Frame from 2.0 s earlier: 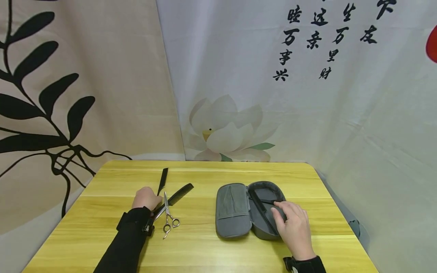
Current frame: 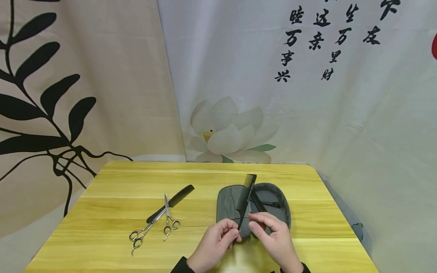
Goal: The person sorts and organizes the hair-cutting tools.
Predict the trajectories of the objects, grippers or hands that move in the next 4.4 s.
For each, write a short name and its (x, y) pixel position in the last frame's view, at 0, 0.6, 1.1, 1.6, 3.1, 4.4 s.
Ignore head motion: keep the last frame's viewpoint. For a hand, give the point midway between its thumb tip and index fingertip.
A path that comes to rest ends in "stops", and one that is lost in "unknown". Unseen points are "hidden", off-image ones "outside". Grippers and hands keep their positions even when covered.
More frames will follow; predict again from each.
black tail comb: (245, 202) (252, 214) (275, 199) (280, 196) (280, 197) (267, 207)
left hand: (236, 231) (241, 237) (222, 220) (211, 213) (223, 226) (223, 226)
right hand: (248, 220) (242, 230) (258, 214) (266, 209) (272, 209) (267, 217)

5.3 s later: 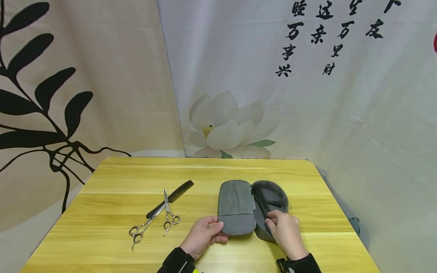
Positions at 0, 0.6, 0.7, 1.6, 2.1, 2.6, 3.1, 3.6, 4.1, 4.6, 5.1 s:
left hand: (223, 222) (223, 222) (223, 222) (223, 221) (220, 219) (216, 216) (158, 203) (159, 209) (158, 211) (158, 213) (155, 209)
right hand: (264, 218) (266, 216) (266, 217) (266, 214) (267, 213) (267, 212) stops

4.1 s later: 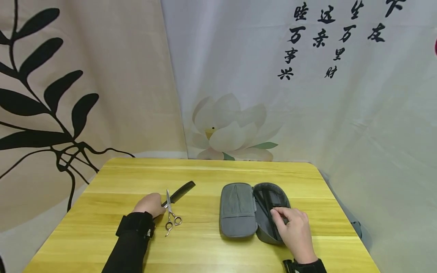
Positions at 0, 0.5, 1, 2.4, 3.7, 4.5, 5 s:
black comb with wide handle: (175, 196) (175, 197) (170, 196) (171, 187) (212, 206) (224, 218) (245, 199)
left hand: (160, 212) (160, 213) (157, 209) (165, 203) (227, 219) (233, 225) (220, 218)
right hand: (269, 211) (269, 211) (269, 211) (268, 211) (260, 213) (239, 230) (252, 218)

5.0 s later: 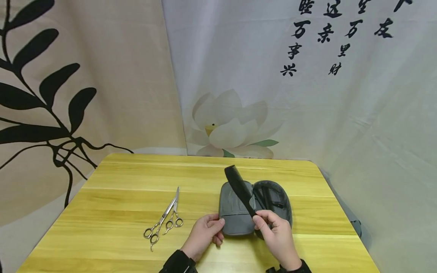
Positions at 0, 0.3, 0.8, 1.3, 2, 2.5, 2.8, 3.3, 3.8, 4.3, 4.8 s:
black comb with wide handle: (245, 198) (258, 183) (276, 180) (279, 183) (286, 193) (282, 210) (278, 210) (270, 209) stops
right hand: (251, 216) (259, 209) (268, 205) (270, 204) (281, 203) (276, 223) (274, 222) (261, 227) (257, 229) stops

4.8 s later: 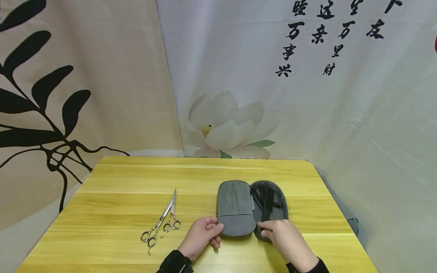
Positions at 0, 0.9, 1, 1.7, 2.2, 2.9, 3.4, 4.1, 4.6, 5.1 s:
right hand: (256, 230) (263, 234) (263, 233) (263, 228) (270, 224) (263, 218) (258, 226) (270, 227) stops

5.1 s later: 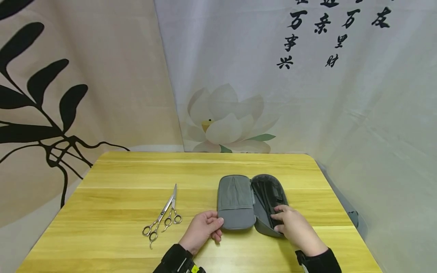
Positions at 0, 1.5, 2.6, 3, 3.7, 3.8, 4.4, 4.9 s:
pointed silver hair-cutting scissors: (173, 207) (173, 207) (173, 207) (173, 207) (173, 208) (173, 208) (179, 213) (187, 214)
left hand: (221, 217) (222, 220) (212, 213) (173, 211) (170, 221) (169, 221) (169, 228) (177, 219)
right hand: (269, 223) (272, 216) (280, 206) (280, 204) (273, 207) stops

